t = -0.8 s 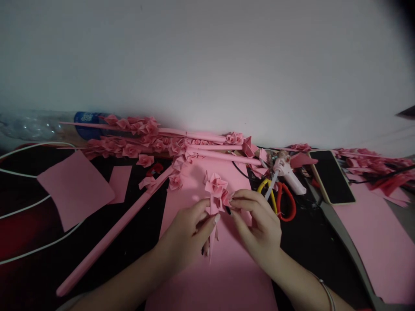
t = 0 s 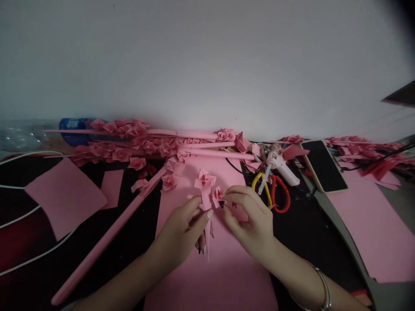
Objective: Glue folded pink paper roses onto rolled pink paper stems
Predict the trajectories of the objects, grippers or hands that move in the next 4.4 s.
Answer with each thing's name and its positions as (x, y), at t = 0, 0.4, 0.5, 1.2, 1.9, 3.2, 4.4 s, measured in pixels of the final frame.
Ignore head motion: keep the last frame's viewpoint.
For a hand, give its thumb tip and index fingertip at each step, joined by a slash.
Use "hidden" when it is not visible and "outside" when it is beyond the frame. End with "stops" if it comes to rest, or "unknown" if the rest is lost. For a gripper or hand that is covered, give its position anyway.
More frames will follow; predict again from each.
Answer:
rolled pink paper stem with a rose at its tip: (207, 206) (196, 195) (195, 195) (193, 192) (189, 189) (192, 193) (192, 192)
folded pink paper rose: (219, 196) (224, 193) (222, 193) (215, 201) (210, 196) stops
white hot glue gun: (281, 167) (281, 167) (281, 167) (281, 167) (281, 167) (252, 212) (253, 219)
left hand: (213, 211)/(213, 213) (201, 197)/(198, 210) (202, 198)/(196, 210) (210, 206)/(203, 206) (207, 201)/(198, 203) (208, 201)/(204, 202) (207, 200)/(199, 207)
right hand: (229, 205)/(222, 203) (229, 197)/(229, 193) (226, 196)/(226, 194) (219, 207)/(222, 205) (283, 172)/(282, 161) (245, 221)/(247, 224) (250, 220)/(249, 222)

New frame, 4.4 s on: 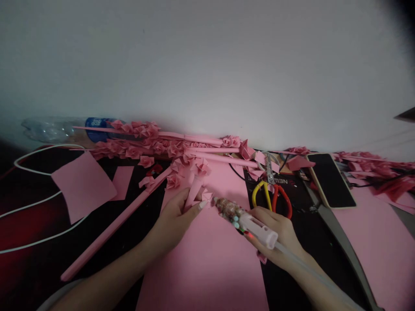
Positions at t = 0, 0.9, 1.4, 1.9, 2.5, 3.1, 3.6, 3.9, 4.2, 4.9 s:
rolled pink paper stem with a rose at its tip: (193, 193) (193, 192) (197, 195) (204, 201) (211, 205) (213, 213) (212, 210) (214, 213) (214, 213) (215, 217)
folded pink paper rose: (207, 199) (209, 201) (217, 207) (223, 218) (235, 202) (228, 205) stops
white hot glue gun: (250, 225) (283, 173) (285, 177) stops
left hand: (207, 202)/(198, 208) (208, 202)/(203, 203) (213, 208)/(204, 211) (218, 218)/(206, 222) (215, 211)/(219, 215) (218, 219)/(221, 212) (217, 219)/(220, 203) (217, 223)/(218, 197) (219, 219)/(217, 197) (218, 225)/(218, 199)
right hand: (247, 226)/(247, 228) (286, 184)/(289, 168) (235, 210)/(229, 203) (227, 224)/(229, 224) (241, 207)/(241, 208) (238, 215)/(235, 217) (231, 214)/(233, 217) (231, 215)/(233, 217) (238, 216)/(237, 218) (236, 218)/(232, 221)

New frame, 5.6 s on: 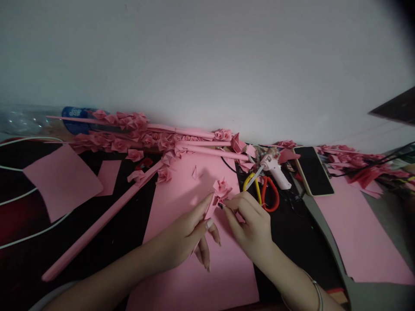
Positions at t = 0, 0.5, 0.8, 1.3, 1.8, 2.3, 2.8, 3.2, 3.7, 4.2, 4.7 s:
rolled pink paper stem with a rose at its tip: (209, 211) (206, 208) (204, 207) (206, 215) (206, 215) (205, 209) (196, 188) (203, 188) (209, 200) (209, 196) (194, 211)
folded pink paper rose: (221, 200) (219, 196) (219, 197) (219, 202) (218, 205) (217, 197) (208, 176) (217, 187) (221, 204) (225, 204) (197, 230)
white hot glue gun: (273, 168) (273, 168) (273, 168) (273, 168) (273, 168) (273, 168) (273, 168) (271, 163) (283, 164) (303, 166) (280, 176)
left hand: (212, 219)/(213, 193) (213, 211)/(213, 188) (211, 211)/(212, 189) (213, 223)/(214, 192) (214, 224)/(213, 195) (212, 217)/(212, 192) (201, 195)/(198, 202) (199, 197)/(201, 202) (199, 203)/(198, 204) (197, 196)/(187, 202) (186, 183)/(176, 198)
right hand: (228, 206)/(225, 213) (227, 204)/(223, 202) (232, 203)/(228, 198) (229, 207)/(223, 205) (227, 207)/(221, 206) (227, 205)/(221, 200) (280, 171)/(287, 160) (272, 174)/(276, 162) unknown

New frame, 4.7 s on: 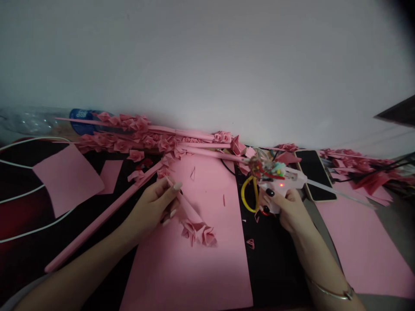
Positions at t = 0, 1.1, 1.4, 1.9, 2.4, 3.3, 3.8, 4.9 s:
rolled pink paper stem with a rose at its tip: (190, 212) (190, 220) (190, 219) (191, 221) (191, 222) (199, 190) (210, 192) (212, 213)
folded pink paper rose: (192, 231) (186, 243) (186, 244) (187, 242) (186, 239) (215, 201) (227, 200) (228, 200)
white hot glue gun: (278, 180) (233, 223) (233, 222) (236, 220) (271, 171) (271, 176) stops
left hand: (183, 184)/(173, 198) (193, 194)/(178, 204) (193, 193)/(179, 203) (192, 193)/(178, 204) (191, 192)/(177, 202) (185, 185)/(180, 189) (198, 193)/(185, 201) (210, 231)/(209, 237)
right hand: (267, 191)/(267, 191) (236, 236)/(231, 232) (235, 235)/(233, 234) (238, 231)/(242, 236) (272, 184)/(274, 166) (225, 212)/(223, 210) (228, 208)/(227, 209) (236, 207)/(235, 202)

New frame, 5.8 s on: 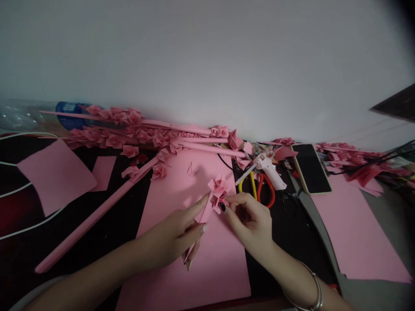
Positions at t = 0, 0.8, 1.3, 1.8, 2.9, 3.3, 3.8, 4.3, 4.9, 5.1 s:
rolled pink paper stem with a rose at its tip: (204, 214) (205, 215) (204, 215) (203, 217) (203, 215) (202, 215) (201, 214) (199, 200) (195, 186) (195, 187)
folded pink paper rose: (219, 202) (218, 202) (217, 204) (216, 203) (216, 202) (215, 205) (214, 205) (215, 191) (213, 185) (213, 184)
left hand: (207, 225)/(208, 194) (210, 225)/(210, 197) (210, 226)/(211, 197) (209, 227)/(212, 200) (208, 227)/(210, 201) (206, 225)/(209, 199) (203, 225)/(212, 202) (202, 208)/(205, 187) (189, 190)/(192, 191) (190, 190)/(194, 187)
right hand: (228, 206)/(226, 204) (227, 209)/(221, 203) (228, 209)/(219, 205) (230, 210)/(217, 207) (228, 210)/(220, 206) (226, 210)/(217, 206) (225, 210)/(216, 206) (236, 203)/(228, 196) (260, 179)/(256, 173) (258, 162)/(254, 156)

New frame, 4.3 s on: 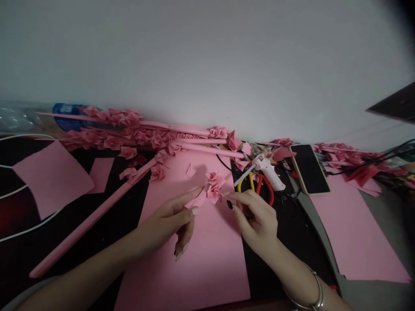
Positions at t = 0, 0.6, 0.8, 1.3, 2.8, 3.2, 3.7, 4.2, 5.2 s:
rolled pink paper stem with a rose at its tip: (198, 201) (193, 188) (194, 189) (195, 197) (187, 202) (185, 202) (184, 204) (189, 208) (189, 207)
folded pink paper rose: (213, 193) (211, 186) (212, 185) (214, 199) (196, 222) (195, 224) (191, 226) (192, 230) (191, 234)
folded pink paper rose: (128, 152) (128, 152) (128, 152) (128, 152) (126, 152) (152, 155) (196, 161) (214, 205) (196, 217)
left hand: (200, 209)/(203, 188) (187, 192)/(190, 193) (188, 192)/(192, 189) (190, 197)/(185, 200) (185, 184)/(177, 199) (184, 183)/(174, 199) (179, 180)/(170, 200) (187, 182)/(178, 199) (192, 187)/(184, 203)
right hand: (235, 205)/(226, 198) (258, 180)/(254, 174) (256, 163)/(253, 157) (158, 155)/(151, 165) (132, 146)/(129, 151) (132, 144)/(129, 152) (200, 159)/(192, 163) (222, 204)/(218, 207) (210, 223)/(197, 223)

